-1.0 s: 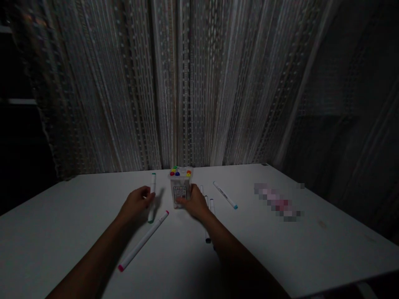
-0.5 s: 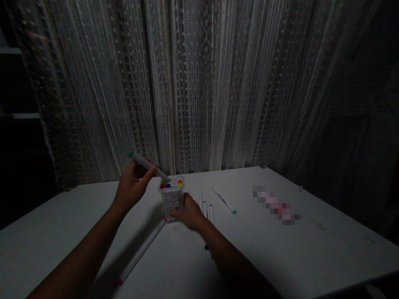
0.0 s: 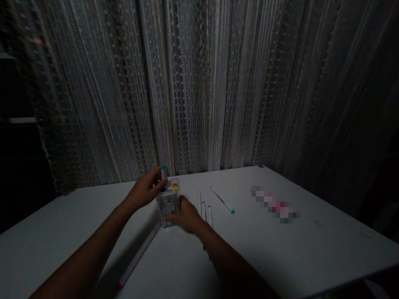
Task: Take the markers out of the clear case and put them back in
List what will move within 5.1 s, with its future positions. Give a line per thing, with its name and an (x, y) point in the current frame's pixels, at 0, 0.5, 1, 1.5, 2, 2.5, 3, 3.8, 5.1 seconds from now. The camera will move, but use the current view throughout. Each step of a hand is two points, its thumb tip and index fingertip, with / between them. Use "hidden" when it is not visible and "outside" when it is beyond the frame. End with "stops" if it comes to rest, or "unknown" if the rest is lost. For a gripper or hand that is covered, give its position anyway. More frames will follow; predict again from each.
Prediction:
clear plastic marker case: (169, 204) (168, 205) (167, 202) (168, 203) (167, 204) (162, 204) (159, 208) (159, 206) (160, 205)
white marker with pink caps: (141, 253) (141, 253) (141, 253) (145, 221) (150, 177) (146, 185) (137, 192) hidden hidden
left hand: (167, 179)/(166, 173) (165, 181)/(169, 180) (154, 211)/(152, 214) unknown

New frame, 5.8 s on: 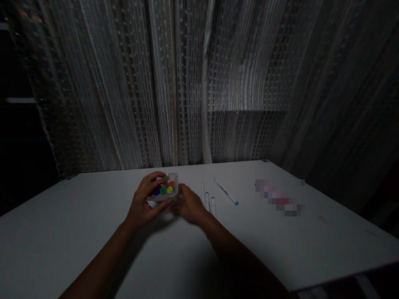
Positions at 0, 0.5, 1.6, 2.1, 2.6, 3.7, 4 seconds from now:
white marker with light blue caps: (203, 195) (203, 195) (203, 195) (203, 195) (203, 195) (202, 209) (195, 195)
left hand: (169, 198)/(168, 181) (172, 196)/(170, 181) (169, 194)/(163, 181) (170, 198)/(158, 170) (173, 201)/(160, 172) (172, 194)/(168, 180) (172, 193)/(168, 181)
right hand: (169, 211)/(175, 190) (173, 210)/(178, 192) (172, 210)/(177, 190) (171, 209)/(175, 185) (174, 207)/(176, 185) (198, 198)/(199, 191) (196, 199)/(197, 194)

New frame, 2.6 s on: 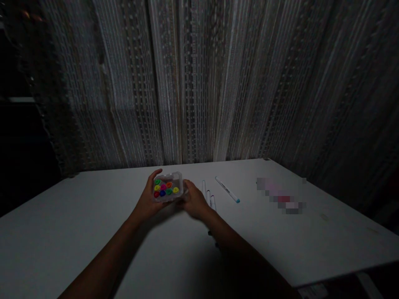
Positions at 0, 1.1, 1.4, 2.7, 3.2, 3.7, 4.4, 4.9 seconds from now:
white marker with light blue caps: (204, 193) (203, 206) (197, 193) (199, 200) (196, 201) (197, 214) (203, 222) (203, 222)
left hand: (175, 199)/(161, 170) (174, 191)/(169, 178) (174, 191)/(169, 179) (175, 192)/(171, 180) (175, 193)/(171, 180) (171, 187)/(171, 179) (175, 192)/(171, 181) (175, 194)/(171, 182)
right hand: (176, 204)/(178, 183) (200, 196)/(201, 189) (197, 197)/(198, 192) (194, 183)/(193, 186) (194, 184)/(196, 175) (189, 193)/(190, 185) (189, 200)/(190, 196) (189, 199)/(189, 196)

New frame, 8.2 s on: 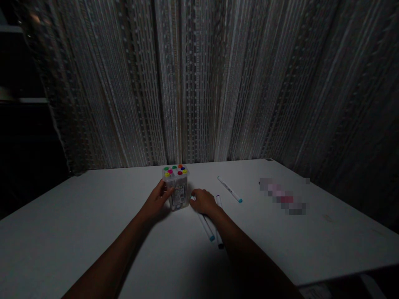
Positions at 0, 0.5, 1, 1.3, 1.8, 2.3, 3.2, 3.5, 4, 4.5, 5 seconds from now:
clear plastic marker case: (177, 188) (177, 188) (177, 188) (178, 188) (178, 188) (177, 188) (177, 195) (178, 200) (178, 204) stops
left hand: (174, 187)/(174, 179) (175, 188)/(174, 181) (175, 188)/(175, 181) (178, 192)/(175, 182) (173, 186)/(175, 180) (177, 192)/(174, 181) (173, 187)/(174, 185) (176, 189)/(175, 188) (168, 193)/(176, 189) stops
right hand: (191, 199)/(191, 196) (190, 199)/(191, 196) (191, 200)/(191, 196) (191, 200)/(191, 196) (191, 200)/(191, 196) (190, 199)/(191, 196) (193, 202)/(191, 196) (187, 179)/(183, 188) (182, 190)/(181, 190) stops

